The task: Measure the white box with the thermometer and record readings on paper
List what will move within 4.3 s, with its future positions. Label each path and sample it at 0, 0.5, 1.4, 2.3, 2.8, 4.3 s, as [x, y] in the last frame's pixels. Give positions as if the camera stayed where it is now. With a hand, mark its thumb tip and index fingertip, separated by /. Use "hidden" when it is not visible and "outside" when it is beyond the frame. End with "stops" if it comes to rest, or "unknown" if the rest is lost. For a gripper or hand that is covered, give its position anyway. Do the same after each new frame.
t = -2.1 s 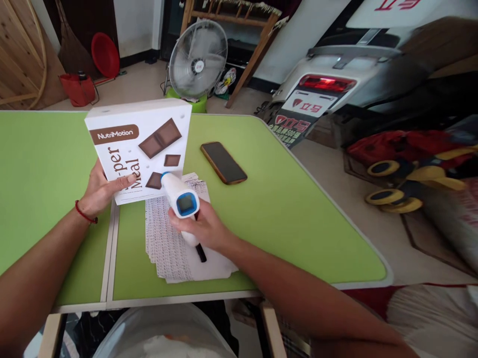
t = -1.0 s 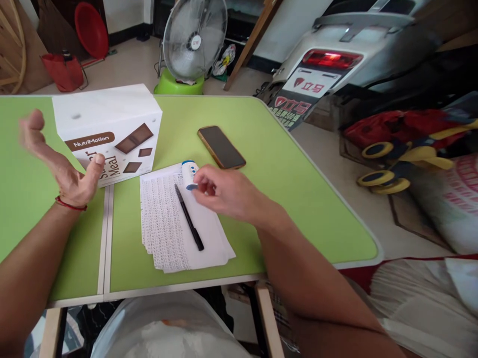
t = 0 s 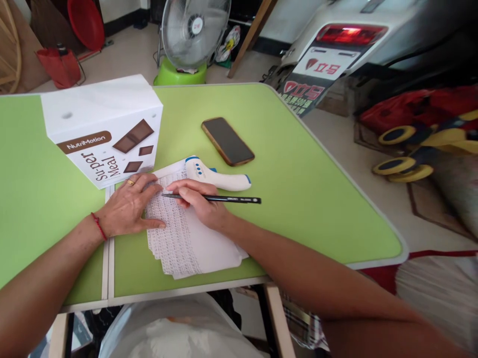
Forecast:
right hand: [180, 187]/[169, 194] [176, 198]/[172, 199] [176, 201]/[172, 203] [177, 199]/[174, 201] [178, 199]/[176, 201] [176, 201]/[172, 203]

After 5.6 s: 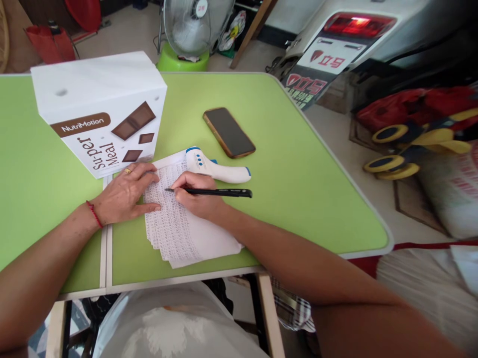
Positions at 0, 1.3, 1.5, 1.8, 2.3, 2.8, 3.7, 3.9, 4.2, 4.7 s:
left hand: [161, 207]/[159, 183] [161, 207]/[159, 183] [161, 207]/[158, 183] [161, 208]/[159, 183] [161, 208]/[158, 183] [160, 207]/[158, 182] [161, 208]/[159, 184] [161, 207]/[158, 194] stops

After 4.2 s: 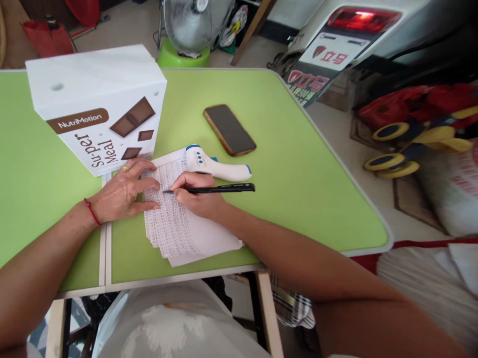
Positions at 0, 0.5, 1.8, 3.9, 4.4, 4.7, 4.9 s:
white NutriMotion box: [99, 108] [99, 108] [99, 108] [100, 116] [106, 112] [133, 132] [133, 131]
white and blue infrared thermometer: [214, 166] [214, 166] [214, 166] [197, 162] [206, 146] [181, 188] [175, 190]
black pen: [209, 189] [209, 191] [212, 188] [180, 207] stops
left hand: [160, 205]/[158, 192] [160, 205]/[158, 192] [159, 206]/[157, 191] [112, 145]/[78, 109] [116, 151]/[87, 121] [130, 161]/[107, 135] [132, 160]/[109, 137]
right hand: [177, 191]/[174, 195] [176, 193]/[174, 197] [178, 192]/[178, 195] [210, 173]/[199, 144] [188, 173]/[195, 152] [159, 219]/[161, 210] [155, 215]/[161, 212]

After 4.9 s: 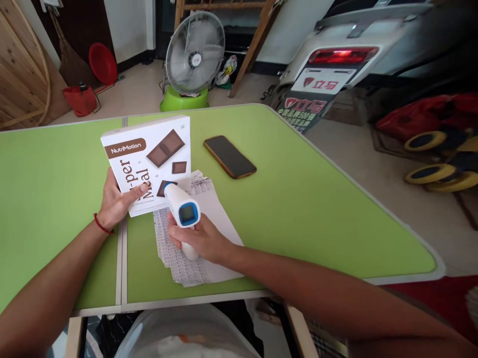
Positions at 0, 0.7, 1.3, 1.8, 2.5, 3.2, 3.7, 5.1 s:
white NutriMotion box: [148, 163] [151, 164] [150, 164] [151, 165] [151, 164] [143, 156] [123, 152] [126, 151]
white and blue infrared thermometer: [184, 211] [183, 214] [183, 213] [183, 213] [183, 213] [200, 199] [203, 184] [214, 188]
black pen: [191, 227] [191, 227] [191, 227] [191, 227] [191, 227] [191, 227] [191, 227] [209, 214]
left hand: [147, 187]/[129, 169] [150, 189]/[131, 170] [151, 188]/[133, 171] [151, 189]/[132, 171] [151, 190]/[132, 170] [143, 186]/[122, 162] [129, 178]/[107, 156] [168, 216]/[166, 207]
right hand: [167, 233]/[173, 230] [164, 233]/[171, 237] [165, 233]/[171, 236] [165, 233]/[171, 237] [164, 232]/[171, 237] [184, 223]/[187, 214] [211, 196]/[203, 181] [182, 206]/[180, 202]

